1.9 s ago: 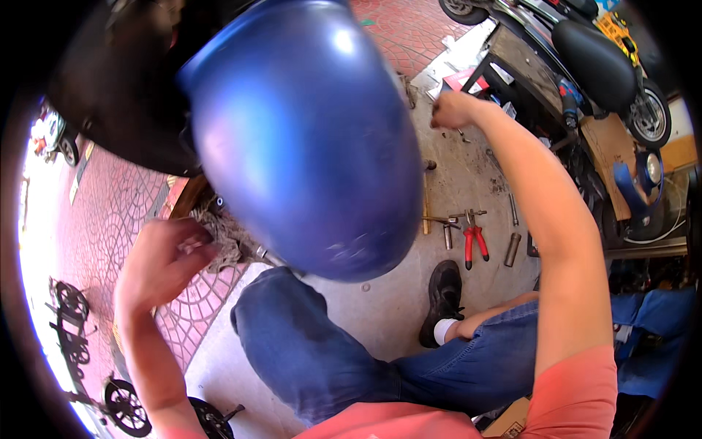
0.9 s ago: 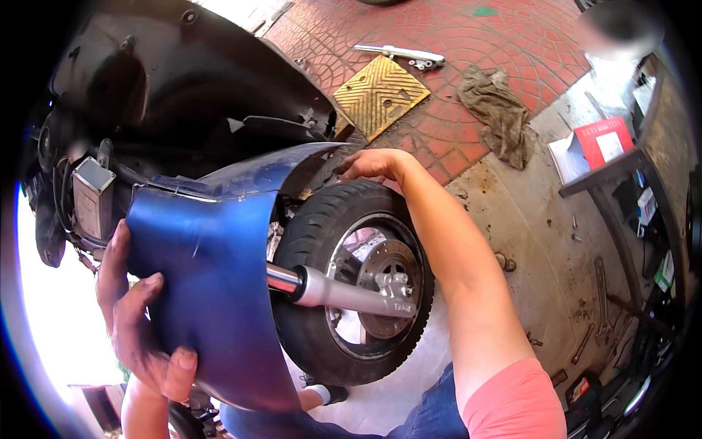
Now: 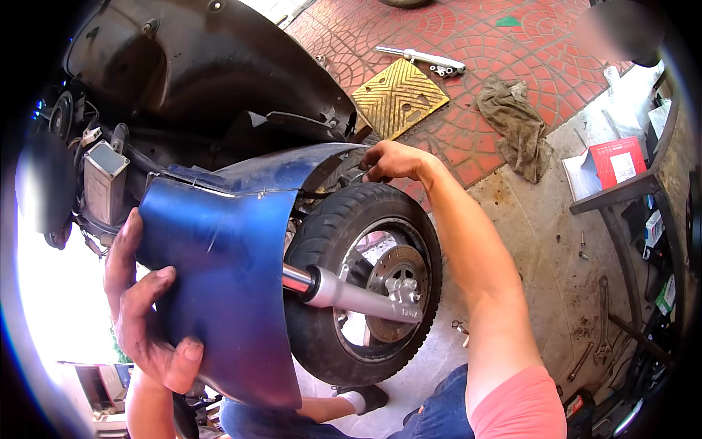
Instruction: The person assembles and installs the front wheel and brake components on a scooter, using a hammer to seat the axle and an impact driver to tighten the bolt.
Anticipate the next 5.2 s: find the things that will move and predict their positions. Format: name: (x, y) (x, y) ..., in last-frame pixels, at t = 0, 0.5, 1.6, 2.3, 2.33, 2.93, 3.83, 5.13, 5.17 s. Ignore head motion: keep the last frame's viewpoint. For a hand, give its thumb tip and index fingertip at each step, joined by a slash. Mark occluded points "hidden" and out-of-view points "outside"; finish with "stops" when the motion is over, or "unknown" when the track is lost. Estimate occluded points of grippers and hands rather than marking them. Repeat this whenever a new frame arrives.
black brake caliper: (356, 173) (433, 151) (423, 228) (411, 229) (410, 230) (415, 232) (402, 244) (413, 248) (413, 248)
scooter wheel with black tire and brake disc: (367, 285) (367, 285) (367, 285) (367, 285) (367, 285) (383, 291) (378, 289) (365, 294) (365, 294)
left hand: (191, 340)/(162, 267) (190, 333)/(163, 256) outside/(382, 435) (382, 410)/(382, 395) (382, 408)/(381, 393) (348, 371)/(327, 331) (350, 362)/(306, 315) (338, 364)/(290, 317) (338, 364)/(290, 317)
right hand: (364, 181)/(364, 172) (436, 118)/(437, 116) (434, 184)/(430, 192) (422, 187)/(420, 191) (421, 187)/(418, 189) (422, 190)/(422, 188) (410, 214)/(413, 216) (578, 247)/(589, 247) (577, 247)/(588, 248)

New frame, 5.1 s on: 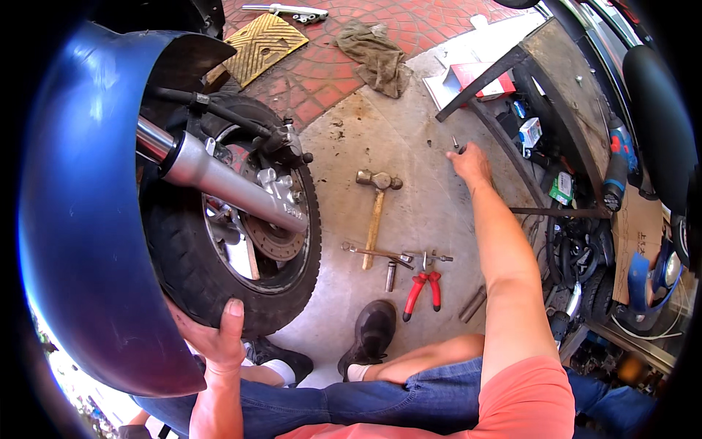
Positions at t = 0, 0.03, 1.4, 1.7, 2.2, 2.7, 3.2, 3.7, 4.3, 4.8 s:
small steel bolt: (461, 151) (460, 150) (282, 174) hidden hidden hidden hidden hidden hidden hidden
small steel bolt: (455, 143) (455, 143) (455, 143) (455, 143) (459, 140) (408, 109) (408, 65) hidden hidden (335, 179)
left hand: (235, 304)/(165, 266) (235, 305)/(165, 266) (241, 303)/(180, 258) unknown
right hand: (453, 154)/(465, 154) (452, 154)/(464, 154) (291, 166)/(285, 162) (384, 124)/(389, 122) (452, 142)/(462, 139) (403, 119)/(403, 115) (382, 80)/(372, 80) (414, 128)/(392, 118) (368, 156)/(356, 143) (324, 181)/(314, 170)

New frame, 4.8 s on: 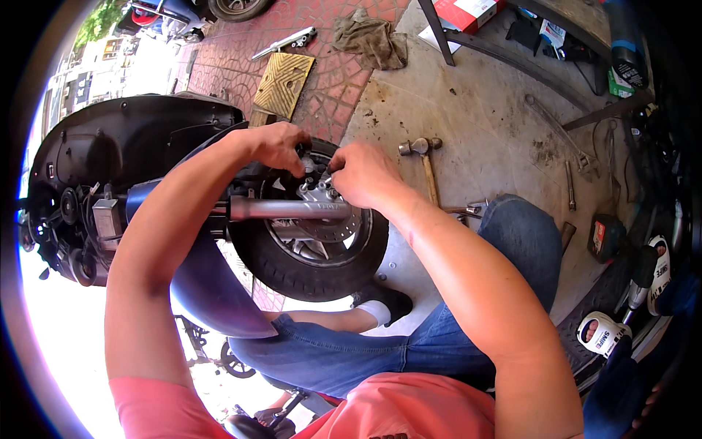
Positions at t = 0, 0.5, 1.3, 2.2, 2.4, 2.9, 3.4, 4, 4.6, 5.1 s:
right hand: (341, 177)/(335, 171) (339, 179)/(339, 173) (332, 185)/(336, 178) (332, 184)/(342, 178) (334, 184)/(342, 178) (333, 182)/(341, 179) (331, 179)/(343, 179) (334, 181)/(346, 179) (320, 180)/(326, 173) (310, 181)/(327, 181)

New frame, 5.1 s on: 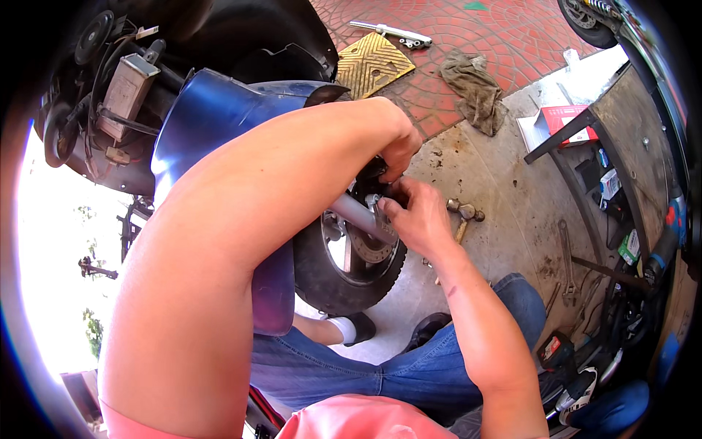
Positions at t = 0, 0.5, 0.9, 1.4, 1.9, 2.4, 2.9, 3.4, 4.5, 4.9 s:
black brake caliper: (375, 178) (379, 185) (392, 193) (384, 192) (390, 192) hidden hidden hidden (379, 179) (379, 179)
scooter wheel with black tire and brake disc: (351, 239) (351, 239) (351, 239) (351, 239) (351, 239) (351, 239) (351, 239) (348, 255) (344, 242) (353, 239)
left hand: (378, 179)/(386, 165) (374, 181)/(373, 170) (382, 177)/(383, 174) (381, 185)/(381, 177) (412, 172)/(414, 166) (363, 186)/(362, 170) (308, 327)/(299, 308) (352, 287)/(314, 261) (329, 278)/(285, 255) (326, 268)/(273, 252)
right hand: (383, 195)/(392, 202) (381, 201)/(390, 200) (387, 200)/(395, 201) (379, 194)/(387, 203) (380, 192)/(388, 206) (411, 134)/(413, 137) (365, 155)/(378, 134) (386, 138)/(402, 138) (379, 198)/(391, 195) (375, 193)/(390, 191)

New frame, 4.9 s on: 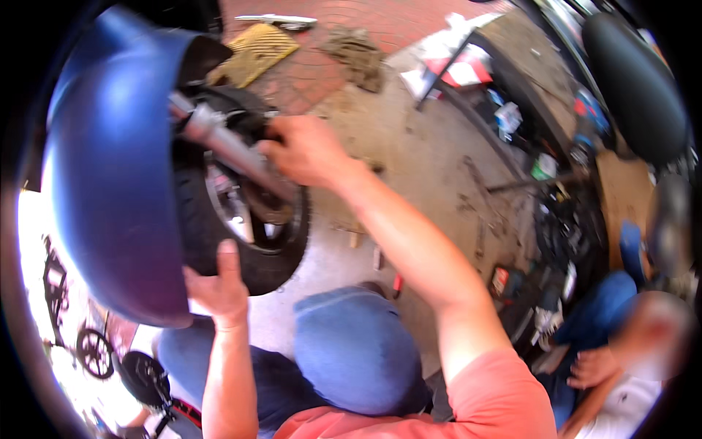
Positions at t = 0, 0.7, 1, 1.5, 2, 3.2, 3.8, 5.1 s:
long steel socket extension: (481, 232) (481, 232) (486, 230) (522, 303) (549, 333) hidden (528, 330) hidden
scooter wheel with black tire and brake disc: (247, 200) (250, 200) (255, 218) (258, 246) (274, 262) (265, 233) (247, 203) (254, 217)
left hand: (225, 243)/(166, 240) (223, 234)/(163, 221) (225, 236)/(193, 228) (235, 235)/(211, 223) (219, 246)/(193, 222) (241, 213)/(220, 182) (216, 219)/(177, 184) (229, 224)/(212, 207)
right hand: (262, 147)/(278, 145) (468, 280)/(471, 279) (475, 239)/(483, 239) (520, 282)/(511, 287) (554, 307)/(556, 306) (467, 307)/(471, 305) (539, 345)/(533, 340) (534, 272)/(534, 281)

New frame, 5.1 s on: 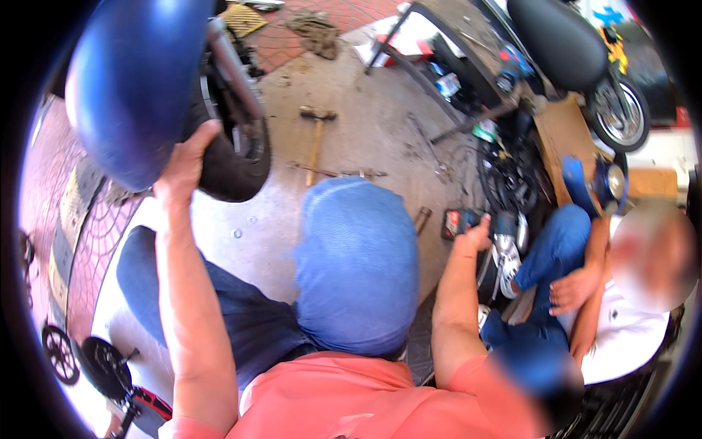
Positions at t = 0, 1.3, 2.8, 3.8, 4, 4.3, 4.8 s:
long steel socket extension: hidden (401, 86) (321, 55) (310, 56) (314, 54) (311, 57) (298, 75)
blue and silver cordless impact driver: (489, 226) (424, 161) (367, 67) (369, 67) (372, 66) (371, 63) (364, 66)
scooter wheel with black tire and brake disc: (230, 132) (232, 118) (229, 170) (225, 163) (226, 162) (225, 162) (230, 131)
left hand: (212, 123)/(194, 121) (213, 122)/(181, 100) (212, 126)/(209, 108) (192, 125)/(185, 106) (193, 126)/(184, 107) (190, 128)/(183, 106) (195, 112)/(170, 92)
right hand: (488, 215)/(489, 227) (410, 175)/(411, 152) (355, 70)/(362, 57) (354, 70)/(361, 65) (359, 69)/(365, 63) (357, 69)/(366, 62) (353, 74)/(362, 65)

